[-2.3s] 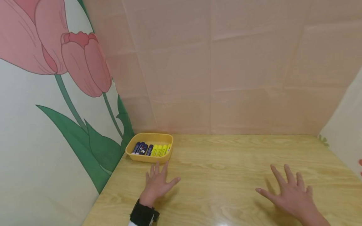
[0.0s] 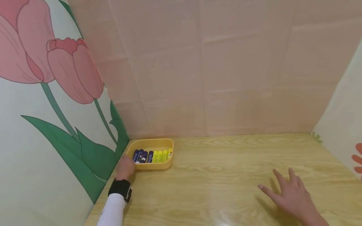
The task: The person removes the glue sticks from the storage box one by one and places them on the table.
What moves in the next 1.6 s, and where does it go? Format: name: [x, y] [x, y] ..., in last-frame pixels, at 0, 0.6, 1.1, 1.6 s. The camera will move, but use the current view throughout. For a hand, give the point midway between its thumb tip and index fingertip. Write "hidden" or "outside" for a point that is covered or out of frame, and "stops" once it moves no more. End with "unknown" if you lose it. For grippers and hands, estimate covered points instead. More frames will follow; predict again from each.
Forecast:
yellow plastic storage box: [149, 154] [157, 157] [166, 159] [182, 162]
left hand: [136, 160] [144, 163] [152, 164] [165, 166]
right hand: [279, 178] [281, 176] [279, 175] [271, 177]

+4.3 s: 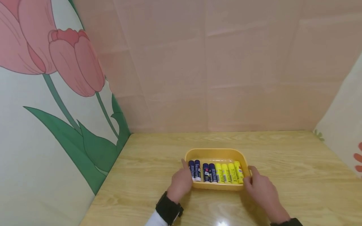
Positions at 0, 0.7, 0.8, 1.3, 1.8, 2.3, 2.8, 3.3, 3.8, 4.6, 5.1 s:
yellow glue stick: [239, 172] [239, 172] [239, 172] hidden hidden hidden hidden hidden [232, 161] [241, 156] [246, 159]
right hand: [258, 172] [257, 170] [254, 169] [248, 172] [246, 166] [243, 163] [241, 164] [241, 162] [242, 159] [248, 154] [253, 155]

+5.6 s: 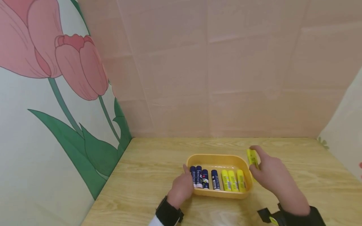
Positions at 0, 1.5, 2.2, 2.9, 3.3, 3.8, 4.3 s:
yellow glue stick: [253, 159] [265, 170] [264, 180] stops
right hand: [259, 156] [273, 163] [269, 174] [269, 174] [270, 174] [273, 174] [270, 174]

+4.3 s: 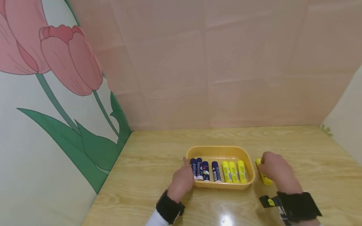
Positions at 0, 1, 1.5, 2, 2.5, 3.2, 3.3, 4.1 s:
yellow glue stick: [242, 171] hidden hidden hidden hidden [232, 158] [234, 157] [243, 154]
right hand: [271, 166] [249, 172] [247, 167] [245, 162] [243, 160] [242, 155] [243, 154] [250, 151]

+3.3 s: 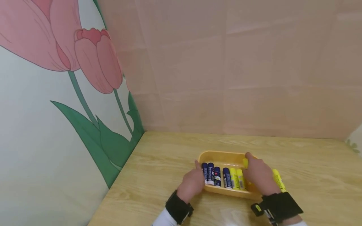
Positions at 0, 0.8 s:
yellow glue stick: [246, 165] [256, 163]
right hand: [255, 163] [263, 160]

